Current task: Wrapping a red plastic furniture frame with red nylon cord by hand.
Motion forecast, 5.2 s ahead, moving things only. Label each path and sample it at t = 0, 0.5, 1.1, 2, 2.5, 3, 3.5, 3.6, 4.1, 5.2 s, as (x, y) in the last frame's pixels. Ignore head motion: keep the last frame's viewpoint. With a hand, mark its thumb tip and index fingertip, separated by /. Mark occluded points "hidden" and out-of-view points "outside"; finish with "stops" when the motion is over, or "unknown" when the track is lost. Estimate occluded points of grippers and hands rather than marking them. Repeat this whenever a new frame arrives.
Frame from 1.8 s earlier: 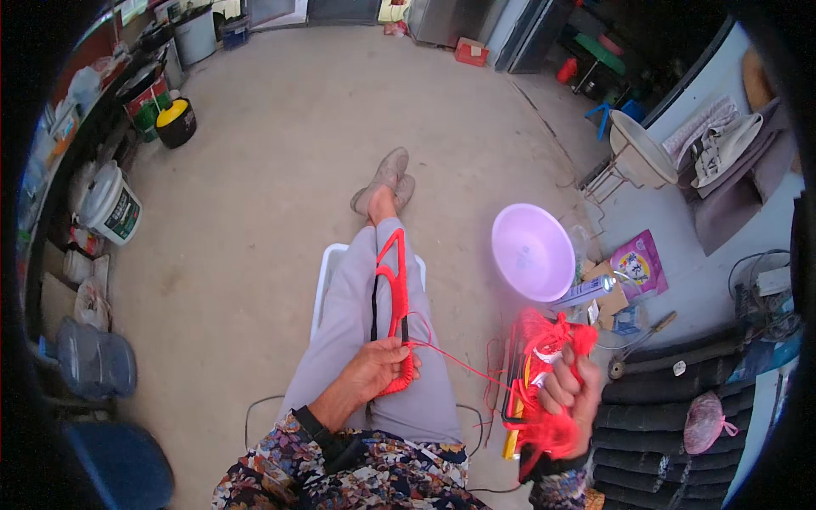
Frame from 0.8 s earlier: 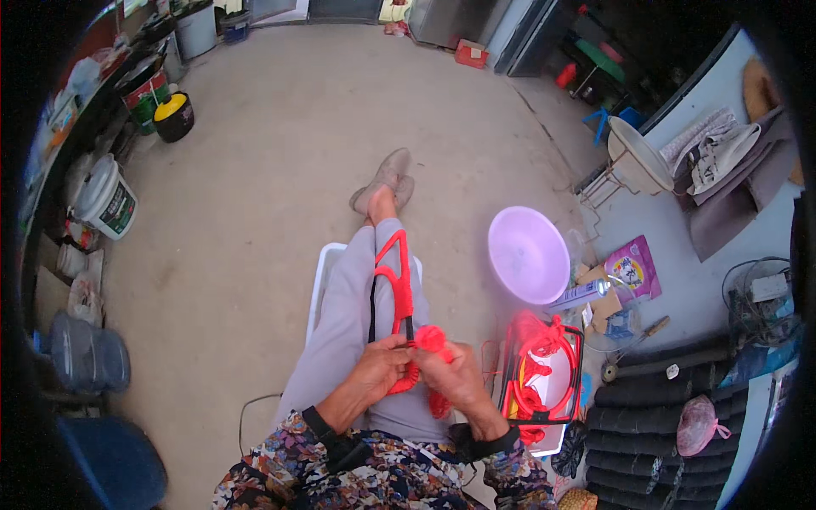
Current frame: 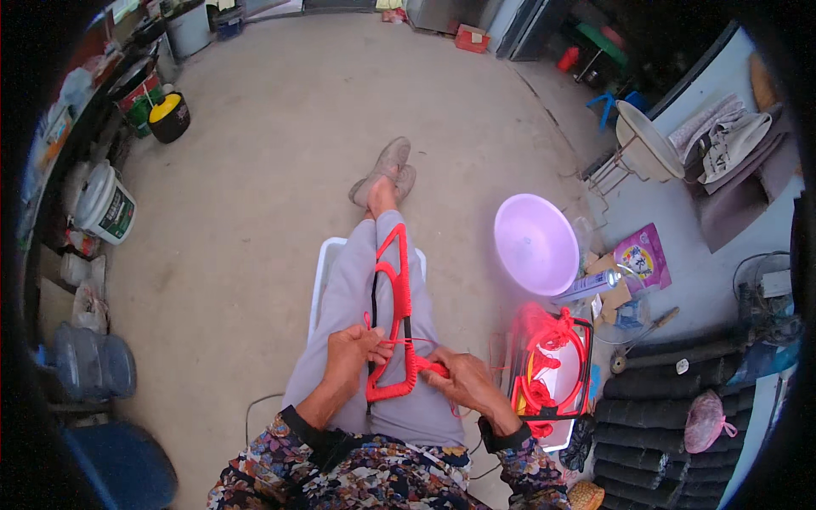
bundle of red nylon cord: (436, 371) (400, 347) (407, 346) (403, 345) (439, 325) (549, 400) (449, 368) (462, 373) (471, 365) (404, 297)
left hand: (380, 328)/(383, 338) (370, 298)/(381, 303) (396, 338)/(403, 329) (392, 334)/(390, 336) (374, 306)/(369, 293) (404, 337)/(413, 341) (399, 338)/(408, 342) (403, 337)/(417, 343) (401, 340)/(411, 343) (398, 342)/(392, 342)
right hand: (427, 373)/(433, 362) (405, 355)/(405, 350) (403, 348)/(401, 339) (405, 354)/(402, 342) (472, 309)/(461, 310) (537, 392)/(536, 392) (430, 354)/(432, 365) (444, 364)/(453, 378) (460, 350)/(465, 363) (414, 354)/(414, 345)

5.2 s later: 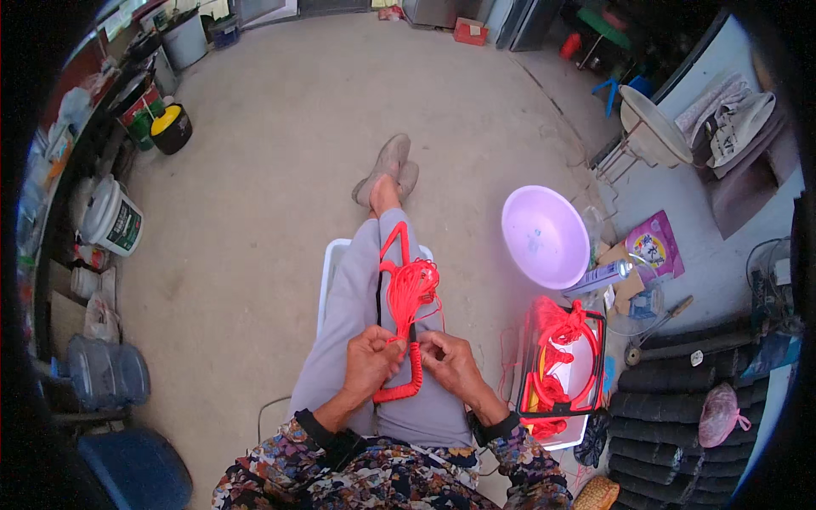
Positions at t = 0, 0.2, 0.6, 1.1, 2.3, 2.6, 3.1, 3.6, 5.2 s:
bundle of red nylon cord: (408, 297) (387, 307) (392, 326) (571, 381) (458, 351) (481, 351) (412, 347) (405, 339) (469, 355)
left hand: (403, 342)/(397, 343) (404, 349)/(401, 349) (405, 349)/(409, 350) (405, 347)/(413, 350) (418, 341)/(415, 329) (396, 318)/(398, 323) (395, 339)/(389, 341) (388, 321)/(377, 321) (405, 333)/(420, 339)
right hand: (420, 354)/(419, 345) (418, 363)/(417, 346) (434, 353)/(427, 335) (598, 341)/(589, 347) (432, 344)/(432, 351) (463, 351)/(478, 337) (406, 354)/(414, 342) (398, 335)/(399, 320) (460, 332)/(460, 341)

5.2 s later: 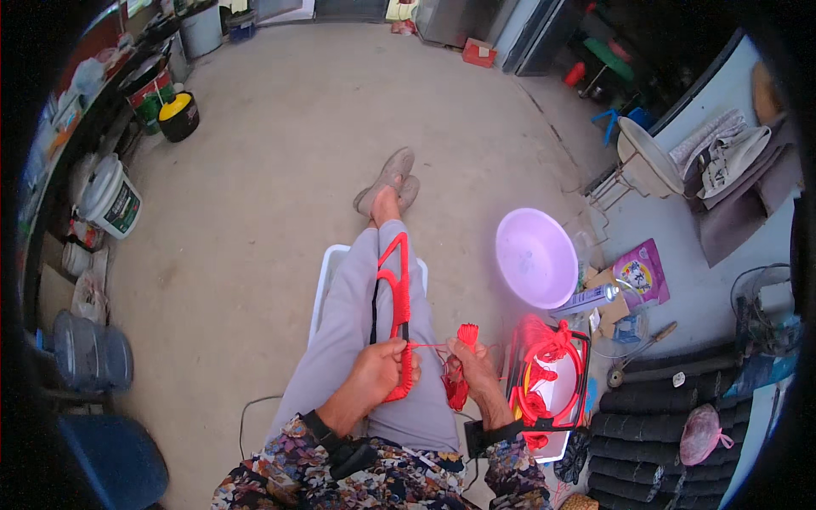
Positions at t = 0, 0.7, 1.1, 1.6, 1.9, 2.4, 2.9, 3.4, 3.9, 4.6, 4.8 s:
bundle of red nylon cord: (460, 363) (405, 302) (408, 304) (389, 325) (470, 332) (507, 405) (452, 363) (436, 350) (428, 378) (398, 350) (407, 350)
left hand: (401, 338)/(415, 345) (377, 314)/(375, 312) (389, 347)/(385, 347) (396, 352)/(397, 354) (401, 346)/(409, 349) (403, 340)/(410, 346) (405, 350)/(414, 347) (409, 344)/(404, 328) (387, 327)/(388, 335) (384, 337)/(376, 340) (379, 327)/(371, 330)
right hand: (452, 341)/(451, 350) (422, 332)/(427, 316) (405, 366)/(406, 357) (419, 363)/(414, 341) (502, 327)/(496, 319) (492, 384)/(493, 377) (436, 340)/(439, 356) (412, 344)/(414, 355) (420, 377)/(428, 367) (396, 356)/(403, 336) (409, 340)/(407, 318)

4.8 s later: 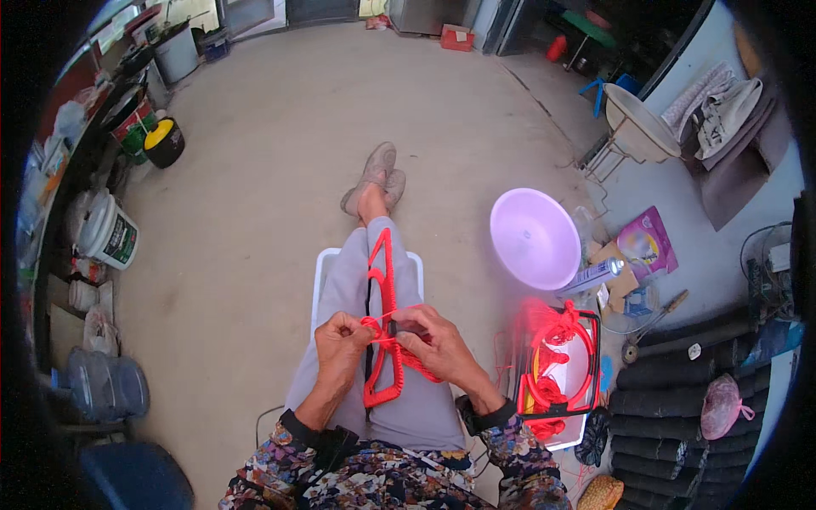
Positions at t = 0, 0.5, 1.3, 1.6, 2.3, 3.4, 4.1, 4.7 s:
bundle of red nylon cord: (400, 349) (419, 306) (486, 389) (490, 391) (582, 367) (551, 299) (395, 305) (375, 320)
left hand: (370, 329)/(362, 332) (370, 325)/(368, 330) (393, 333)/(407, 336) (395, 335)/(407, 338) (397, 333)/(408, 341) (376, 335)/(385, 336) (369, 323)/(367, 322) (387, 352)/(384, 354)
right hand: (401, 340)/(397, 317) (460, 277)/(445, 280) (470, 381)/(484, 388) (480, 375)/(490, 387) (644, 327)/(628, 339) (538, 282)/(543, 263) (422, 324)/(421, 314) (405, 366)/(400, 349)

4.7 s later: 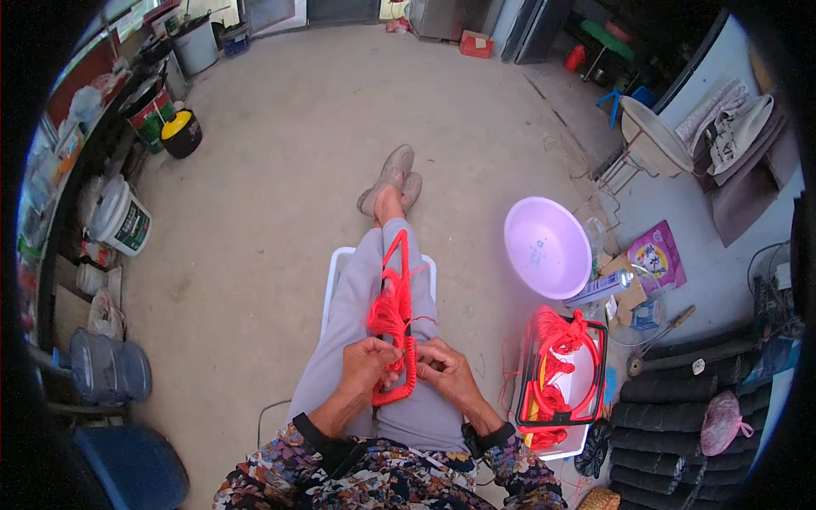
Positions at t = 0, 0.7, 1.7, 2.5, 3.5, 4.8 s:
bundle of red nylon cord: (388, 320) (446, 329) (482, 316) (668, 369) (442, 360) (483, 317)
left hand: (398, 351)/(394, 353) (406, 346)/(412, 347) (409, 342)/(412, 344) (410, 340)/(414, 342) (414, 343)/(421, 341) (411, 312)/(413, 317)
right hand: (415, 366)/(411, 350) (474, 332)/(476, 317) (498, 305)/(498, 288) (678, 342)/(677, 341) (429, 346)/(429, 357) (462, 309)/(474, 300)

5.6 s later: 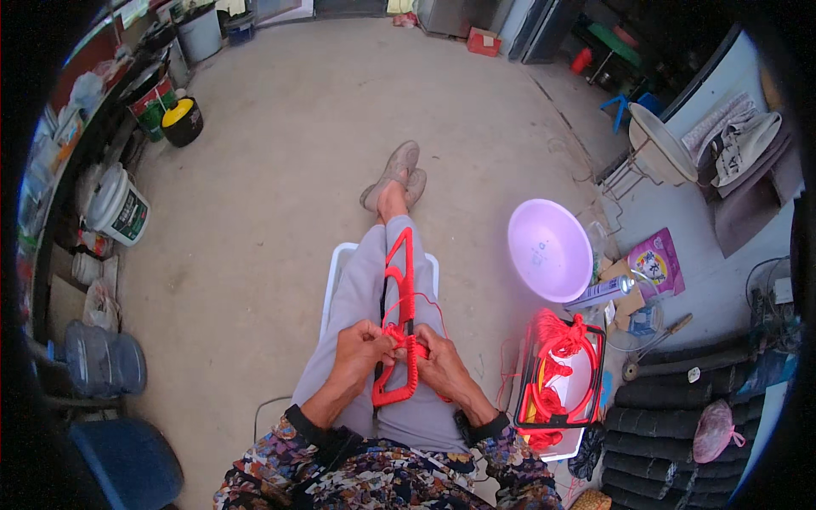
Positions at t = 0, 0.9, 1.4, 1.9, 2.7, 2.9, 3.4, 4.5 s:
bundle of red nylon cord: (409, 344) (529, 324) (530, 357) (455, 362) (493, 374) (502, 345) (409, 300) (394, 312)
left hand: (391, 338)/(386, 341) (390, 324)/(387, 328) (397, 331)/(408, 337) (403, 333)/(420, 336) (408, 335)/(419, 338) (403, 337)/(407, 335) (390, 308)/(387, 301) (404, 356)/(398, 358)
right hand: (403, 352)/(410, 342) (576, 293)/(563, 301) (516, 352)/(519, 345) (439, 359)/(441, 367) (490, 348)/(485, 356) (484, 335)/(490, 325) (430, 310)/(437, 272) (418, 364)/(412, 347)

